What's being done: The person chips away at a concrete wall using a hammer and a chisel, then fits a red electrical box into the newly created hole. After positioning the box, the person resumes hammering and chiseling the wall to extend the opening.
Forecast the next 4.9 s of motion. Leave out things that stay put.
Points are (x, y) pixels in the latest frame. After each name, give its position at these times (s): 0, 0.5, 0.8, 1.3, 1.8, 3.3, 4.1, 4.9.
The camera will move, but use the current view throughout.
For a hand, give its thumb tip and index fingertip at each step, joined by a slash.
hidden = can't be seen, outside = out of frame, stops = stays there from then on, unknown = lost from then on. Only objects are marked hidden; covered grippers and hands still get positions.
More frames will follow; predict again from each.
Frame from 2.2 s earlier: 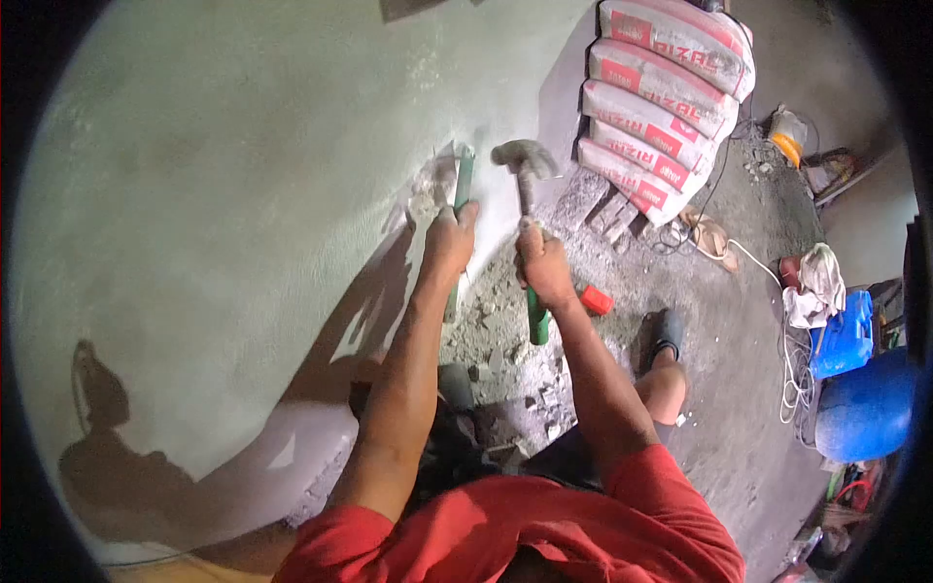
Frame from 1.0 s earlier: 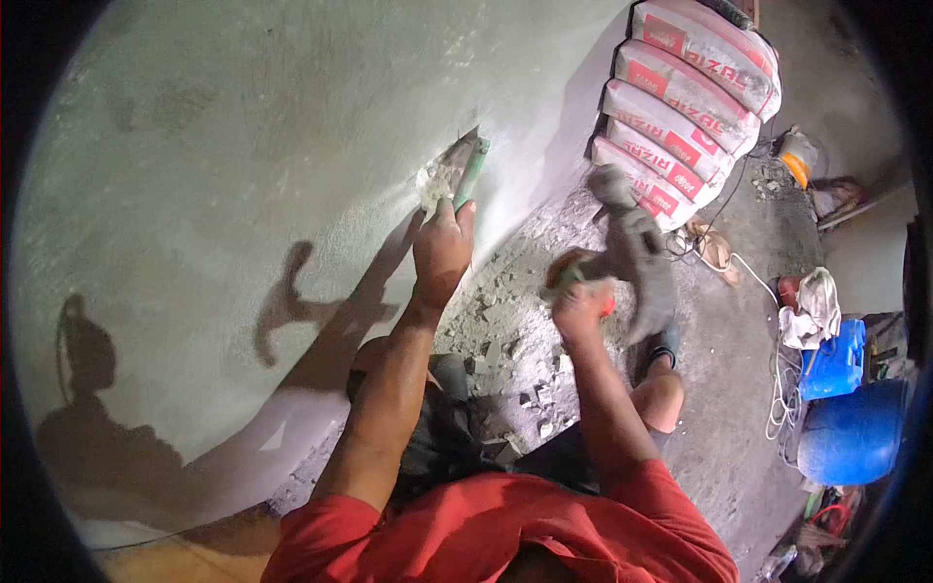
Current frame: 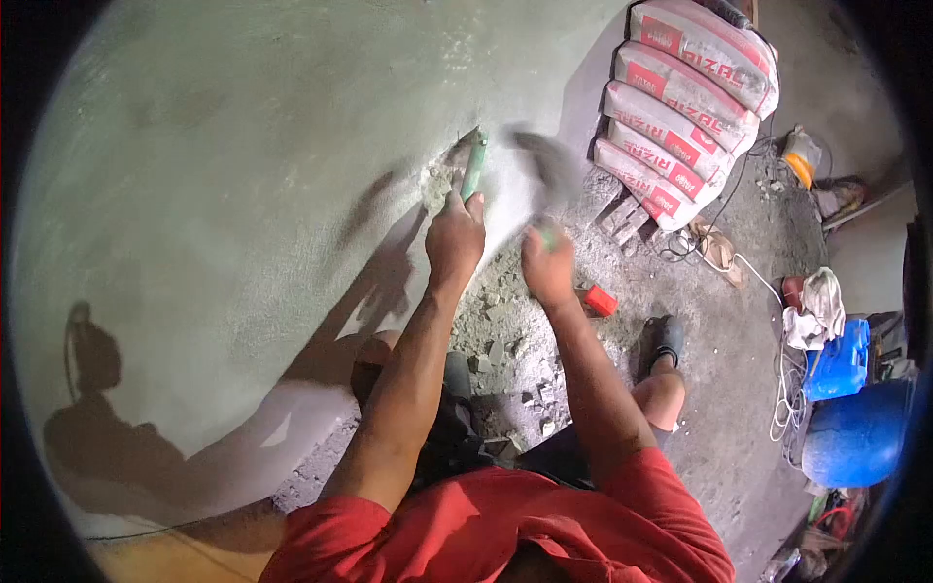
claw hammer with green handle: (545, 222) (558, 222) (608, 187) (574, 250) (627, 301) (586, 259) (582, 249) (591, 258)
chisel with green pipe handle: (465, 200) (466, 202) (466, 201) (472, 251) (459, 241) (468, 215) stops
left hand: (478, 193)/(461, 200) (480, 192)/(462, 203) (478, 188)/(463, 203) (483, 247)/(463, 252) (473, 231)/(460, 240) (480, 213)/(456, 220) (495, 211)/(468, 213) (489, 209)/(466, 214)
right hand: (523, 220)/(531, 231) (532, 225)/(533, 234) (599, 183)/(578, 210) (559, 251)/(557, 257) (637, 285)/(612, 308) (585, 254)/(569, 268) (597, 232)/(569, 245) (605, 236)/(577, 253)

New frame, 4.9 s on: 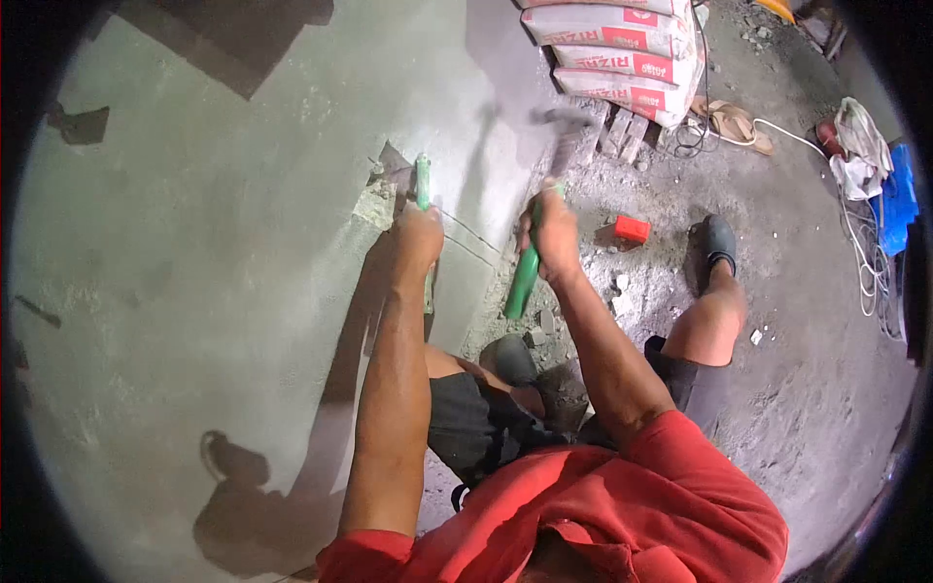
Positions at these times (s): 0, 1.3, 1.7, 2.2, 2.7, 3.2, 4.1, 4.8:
claw hammer with green handle: (545, 207) (515, 226) (597, 276) (596, 357) (589, 369) (591, 368) (532, 295) (478, 254)
chisel with green pipe handle: (426, 223) (409, 254) (418, 255) (455, 302) (466, 314) (413, 247) (401, 250) (393, 238)
left hand: (432, 207)/(419, 220) (418, 243)/(411, 254) (423, 254)/(414, 252) (470, 296)/(457, 291) (480, 311)/(470, 304) (418, 246)/(413, 254) (402, 244)/(399, 249) (394, 230)/(393, 244)
right hand: (547, 177)/(529, 208) (505, 202)/(502, 236) (576, 270)/(589, 279) (594, 367)/(607, 365) (593, 374)/(609, 370) (595, 373)/(611, 365) (532, 318)/(537, 312) (457, 252)/(470, 257)

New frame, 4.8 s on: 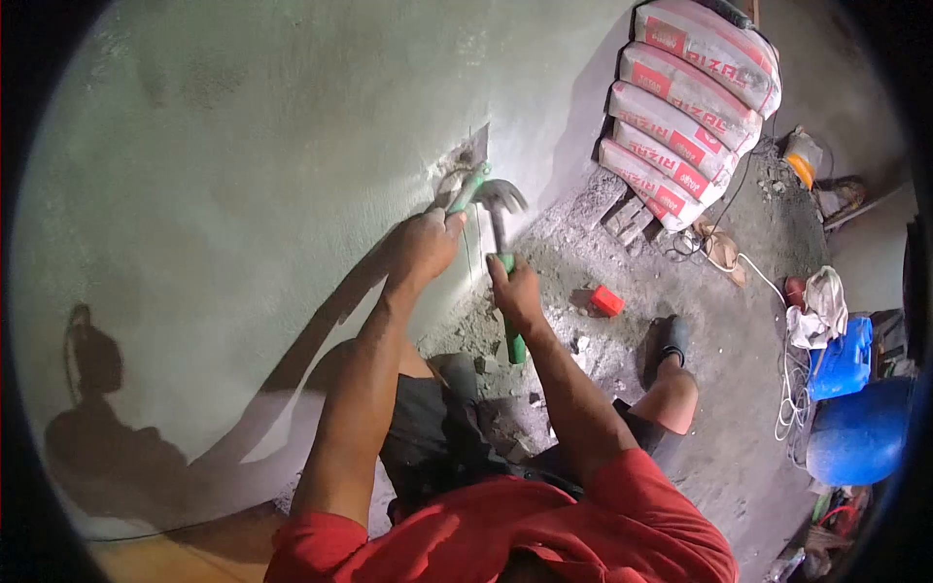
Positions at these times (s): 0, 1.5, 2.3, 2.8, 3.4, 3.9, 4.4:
claw hammer with green handle: (506, 267) (556, 268) (585, 269) (591, 268) (588, 268) (528, 253) (567, 251)
chisel with green pipe handle: (450, 214) (469, 216) (473, 218) (475, 242) (463, 225) stops
left hand: (462, 207)/(443, 219) (482, 213)/(460, 219) (487, 215)/(464, 220) (490, 223)/(481, 236) (469, 214)/(466, 239) stops
right hand: (489, 256)/(494, 266) (549, 249)/(528, 262) (574, 244)/(555, 262) (597, 240)/(579, 261) (573, 257)/(562, 275) (519, 238)/(514, 256) (557, 233)/(548, 256)

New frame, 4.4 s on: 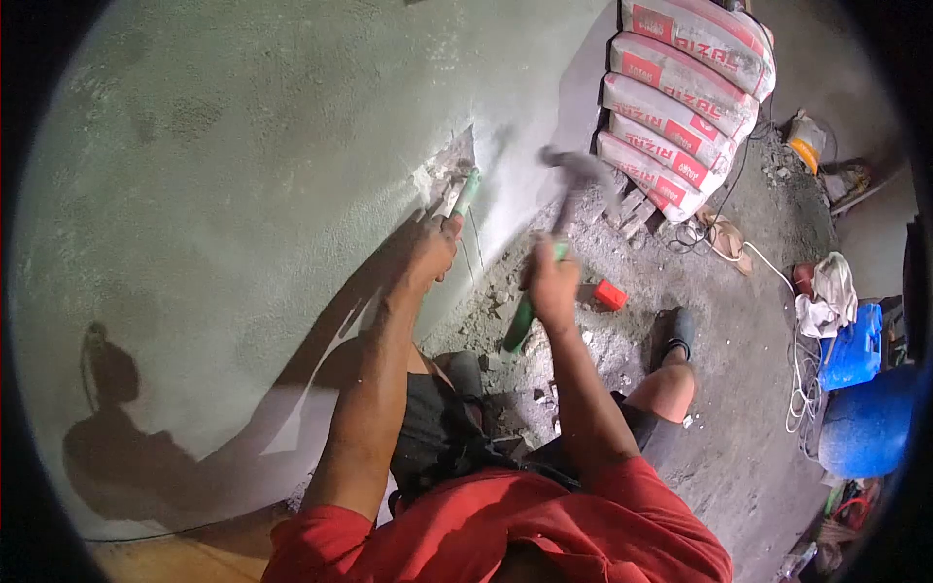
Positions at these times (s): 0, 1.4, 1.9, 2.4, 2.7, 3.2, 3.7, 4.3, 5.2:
claw hammer with green handle: (553, 248) (500, 270) (492, 264) (646, 300) (657, 305) (650, 306) (642, 307) (642, 310) (632, 292)
chisel with green pipe handle: (452, 223) (452, 231) (428, 232) (485, 261) (454, 265) (460, 232) (500, 309) (490, 291) (474, 205)
left hand: (457, 212)/(454, 235) (462, 222)/(451, 240) (441, 214)/(448, 235) (496, 250)/(487, 276) (467, 247)/(458, 262) (478, 218)/(463, 220) (506, 301)/(487, 305) (502, 285)/(490, 295) (495, 200)/(469, 215)
right hand: (542, 230)/(534, 254) (489, 248)/(489, 268) (475, 243)/(476, 265) (646, 275)/(633, 297) (671, 274)/(654, 285) (663, 274)/(649, 286) (654, 274)/(640, 289) (653, 276)/(641, 291) (618, 288)/(611, 294)

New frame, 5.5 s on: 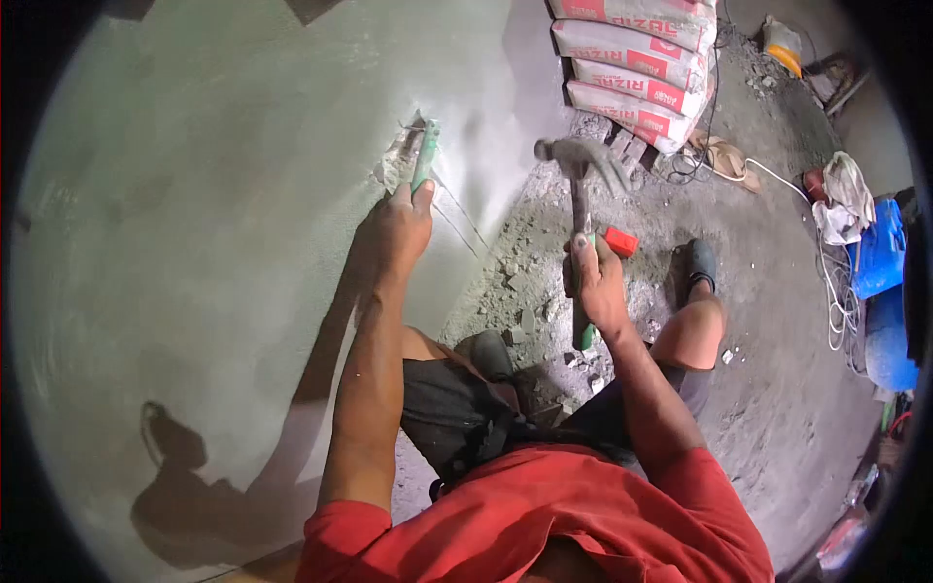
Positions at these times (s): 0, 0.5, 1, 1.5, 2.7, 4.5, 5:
claw hammer with green handle: (583, 240) (488, 201) (493, 205) (500, 195) (579, 197) (583, 212) (506, 200)
chisel with green pipe handle: (417, 187) (418, 183) (414, 182) (417, 182) (423, 180) (443, 189) (433, 193)
left hand: (428, 178)/(411, 193) (430, 176)/(406, 186) (424, 177)/(405, 194) (421, 172)/(401, 188) (433, 170)/(412, 186) (454, 183)/(455, 197) (445, 187)/(446, 205)
right hand: (577, 235)/(570, 252) (473, 195)/(481, 207) (475, 200)/(484, 211) (479, 188)/(487, 200) (558, 180)/(533, 195) (576, 208)/(567, 216) (506, 182)/(503, 203)

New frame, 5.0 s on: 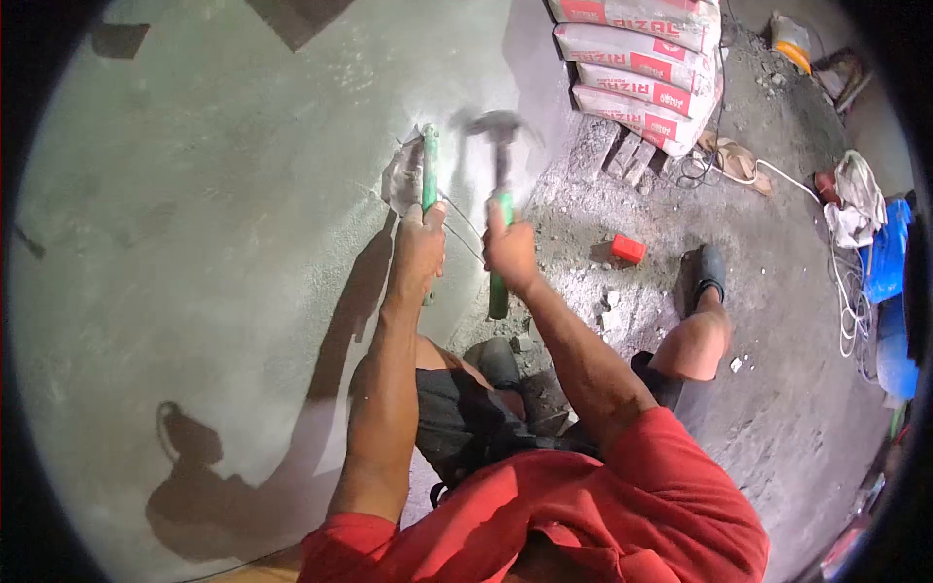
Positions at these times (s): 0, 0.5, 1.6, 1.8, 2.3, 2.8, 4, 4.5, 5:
claw hammer with green handle: (501, 213) (496, 215) (480, 228) (528, 210) (675, 241) (710, 253) (692, 251) stops
chisel with green pipe handle: (429, 208) (429, 207) (425, 216) (423, 223) (475, 283) (491, 291) (434, 241) (474, 259) (434, 240)
left hand: (440, 202)/(442, 219) (441, 203)/(442, 218) (440, 204)/(440, 221) (437, 225)/(436, 239) (484, 283)/(475, 283) (501, 296)/(491, 288) (446, 236)/(445, 247) (487, 256)/(475, 261) (442, 235)/(442, 246)
right hand: (501, 196)/(499, 216) (488, 203)/(494, 217) (468, 230)/(476, 236) (506, 223)/(514, 231) (667, 219)/(665, 228) (715, 233)/(707, 231) (694, 238)/(684, 241) stops

